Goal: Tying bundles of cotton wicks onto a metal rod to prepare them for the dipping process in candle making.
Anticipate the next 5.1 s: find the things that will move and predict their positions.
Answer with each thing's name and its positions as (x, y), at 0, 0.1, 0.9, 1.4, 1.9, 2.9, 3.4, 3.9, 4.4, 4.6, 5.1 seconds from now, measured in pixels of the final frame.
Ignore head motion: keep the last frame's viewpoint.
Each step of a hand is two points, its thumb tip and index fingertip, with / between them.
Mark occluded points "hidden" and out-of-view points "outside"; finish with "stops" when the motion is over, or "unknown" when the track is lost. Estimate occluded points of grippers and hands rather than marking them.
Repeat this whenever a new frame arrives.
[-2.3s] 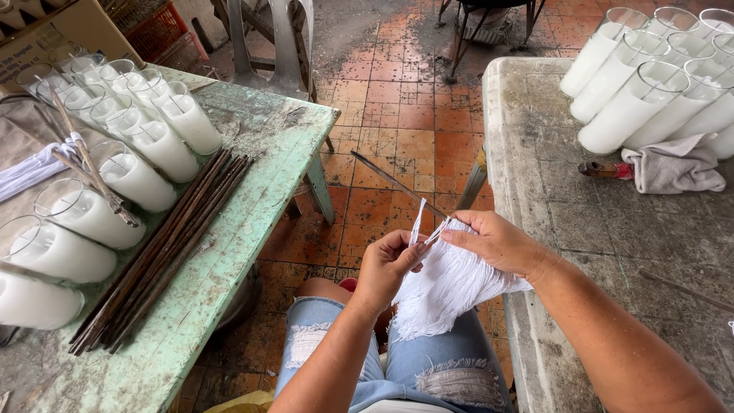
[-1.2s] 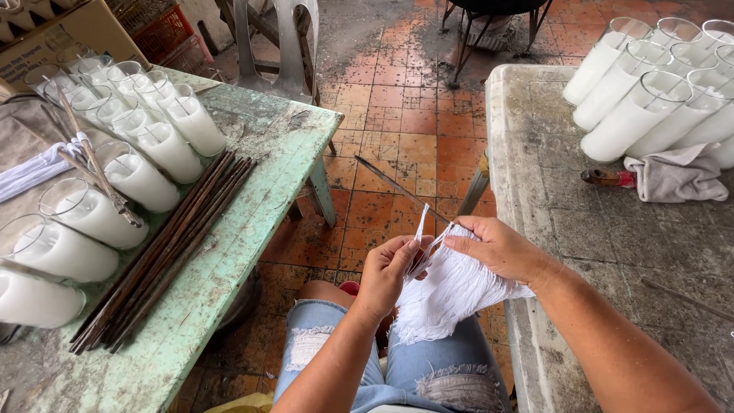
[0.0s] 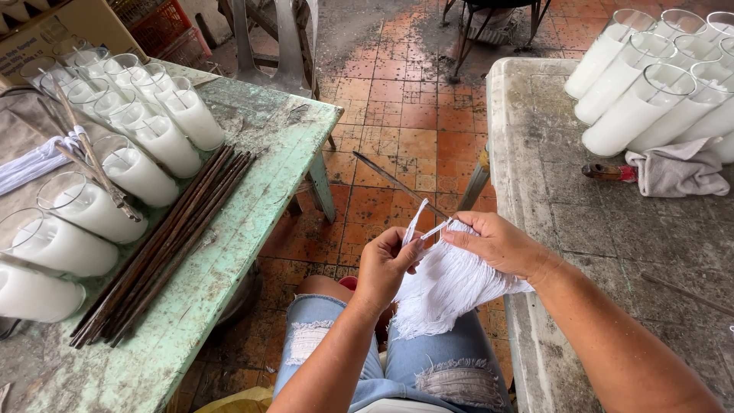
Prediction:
small bundle of white cotton wicks: (412, 227) (409, 227) (414, 226) (414, 227) (413, 230) (412, 225) (411, 228) (411, 228) (394, 211) (414, 227) (412, 222)
left hand: (424, 242)/(422, 238) (422, 240)/(421, 236) (422, 244)/(422, 240) (422, 246)/(422, 242) (424, 245)/(424, 248) (426, 235)/(426, 248) (427, 237)/(426, 243) (430, 235)/(429, 242) (404, 215)/(407, 222) (448, 249)/(436, 236) (428, 239)/(427, 236)
right hand: (442, 233)/(441, 241) (441, 233)/(440, 241) (444, 233)/(441, 240) (443, 233)/(441, 240) (439, 233)/(440, 242) (439, 230)/(437, 237) (440, 233)/(439, 241) (438, 235)/(438, 242) (438, 232)/(437, 238) (444, 228)/(437, 226) (440, 240)/(436, 239)

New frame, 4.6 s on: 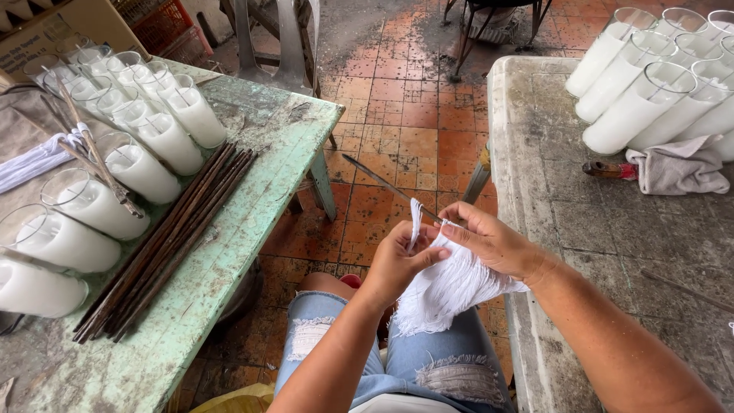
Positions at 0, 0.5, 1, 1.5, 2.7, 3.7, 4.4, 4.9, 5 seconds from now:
thin metal rod: (420, 206) (424, 201) (429, 201) (425, 202) (425, 200) (423, 202) (433, 214) (448, 251) (451, 256)
large bundle of white cotton wicks: (448, 282) (444, 280) (448, 279) (447, 282) (446, 280) (446, 283) (446, 289) (449, 314) (449, 317)
small bundle of white cotton wicks: (414, 226) (412, 221) (414, 216) (394, 206) (413, 217) (414, 219) (403, 218) (394, 263) (396, 269)
left hand: (448, 249)/(436, 235) (428, 239)/(427, 236) (427, 228)/(426, 227) (405, 212)/(411, 215) (431, 232)/(430, 236) (436, 237)/(430, 239) (418, 223)/(415, 220) (418, 218)/(430, 224) (420, 219)/(432, 228)
right hand: (444, 227)/(437, 225) (440, 239)/(436, 238) (443, 232)/(440, 235) (443, 233)/(442, 237) (441, 237)/(444, 242) (438, 233)/(439, 241) (440, 237)/(444, 246) (450, 274)/(461, 276) (446, 282)/(465, 280)

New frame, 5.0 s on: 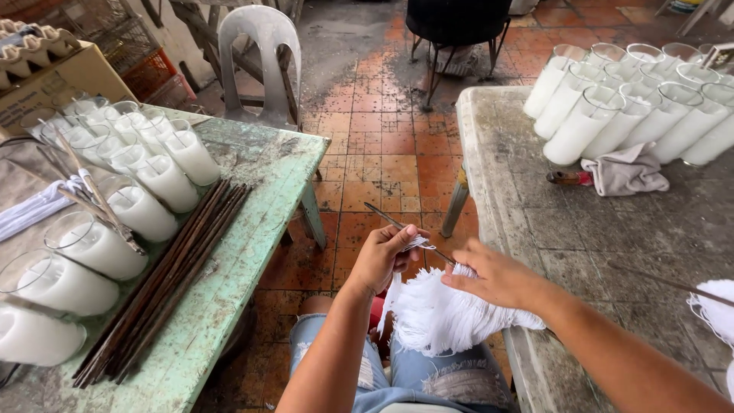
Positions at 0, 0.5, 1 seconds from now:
thin metal rod: (445, 257) (422, 222) (444, 223)
large bundle of white cotton wicks: (450, 313) (462, 310) (468, 311)
small bundle of white cotton wicks: (397, 273) (422, 243) (387, 262)
left hand: (414, 225)/(425, 234) (423, 249)/(425, 256) (310, 301)/(313, 281)
right hand: (443, 280)/(460, 278) (445, 239)/(423, 225) (458, 236)/(428, 222)

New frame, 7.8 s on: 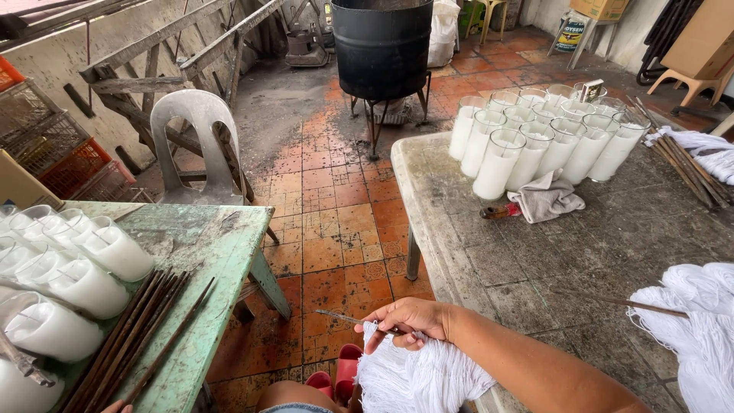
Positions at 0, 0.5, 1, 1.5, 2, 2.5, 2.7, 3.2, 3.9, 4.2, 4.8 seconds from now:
thin metal rod: (384, 328) (384, 327) (387, 322) (395, 312) stops
small bundle of white cotton wicks: (369, 338) (370, 336) (370, 332) (376, 324) stops
long brown stick: hidden hidden hidden (193, 312) (227, 316) (228, 318) (231, 320) (234, 318) (280, 309) (276, 311) (268, 321)
right hand: (381, 330)/(358, 333) (381, 328)/(358, 331) (384, 323)/(359, 324) (389, 314)/(368, 317) stops

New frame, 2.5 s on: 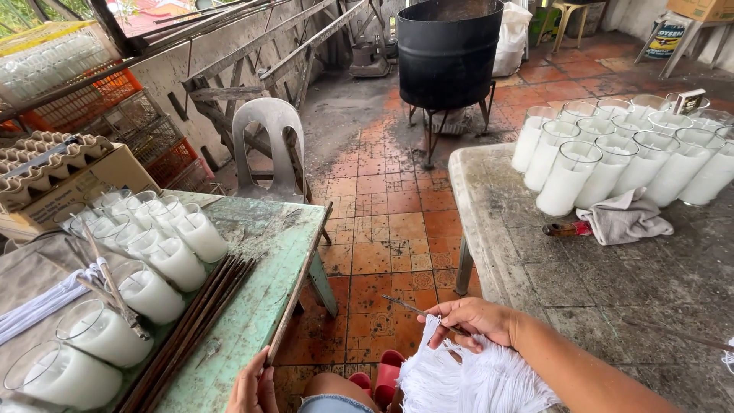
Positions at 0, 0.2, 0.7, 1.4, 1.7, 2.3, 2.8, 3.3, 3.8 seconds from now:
long brown stick: (290, 307) (293, 310) (295, 308) (337, 305) (333, 307) (324, 316) (314, 317) (254, 363) (280, 373)
left hand: (267, 369)/(269, 348) (270, 370)/(272, 351) (272, 369)/(272, 347) (310, 357)/(313, 332) (301, 359)/(305, 335) (294, 369)/(297, 345) (291, 368)/(286, 344) (255, 372)/(247, 361) (284, 380)/(278, 370)
right hand: (442, 325)/(420, 323) (441, 326)/(420, 323) (443, 327)/(419, 324) (445, 326)/(421, 325) (445, 327)/(420, 326) (444, 328)/(418, 325) (452, 317)/(425, 314) (451, 317)/(426, 311) (456, 330)/(423, 329)

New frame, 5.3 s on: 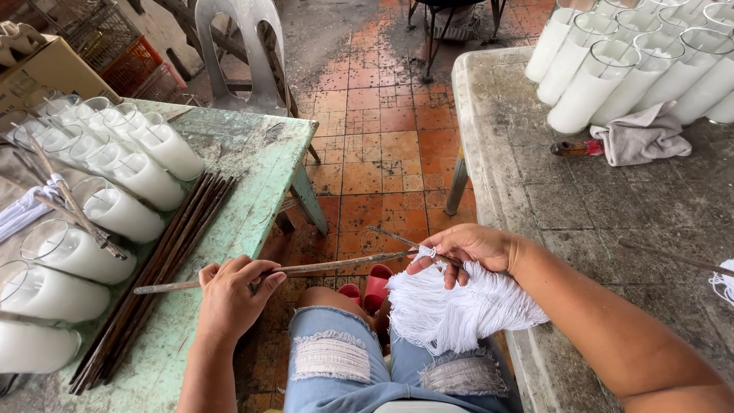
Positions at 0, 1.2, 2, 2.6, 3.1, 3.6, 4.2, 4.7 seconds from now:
thin metal rod: (436, 255) (437, 253) (441, 240) (433, 239) (442, 234) (441, 247) stops
large bundle of white cotton wicks: (461, 305) (464, 306) (463, 298) (459, 300) (457, 298) (454, 307) (415, 294) (415, 294)
small bundle of white cotton wicks: (421, 259) (424, 258) (427, 244) (404, 249) (398, 245) (285, 193) outside outside
long brown stick: (281, 271) (293, 241) (331, 257) (379, 251) (381, 243) (277, 191) outside outside
left hand: (281, 276)/(277, 272) (295, 246)/(288, 239) (319, 262)/(322, 260) (357, 279)/(367, 259) (365, 292)/(368, 247) (270, 241)/(268, 205) outside outside
right hand: (437, 253)/(412, 258) (439, 204)/(414, 259) (457, 185)/(417, 232) (436, 230)/(414, 210) (434, 237)/(409, 216) (431, 245)/(409, 225) (441, 244)/(422, 233) (440, 244)/(423, 233)

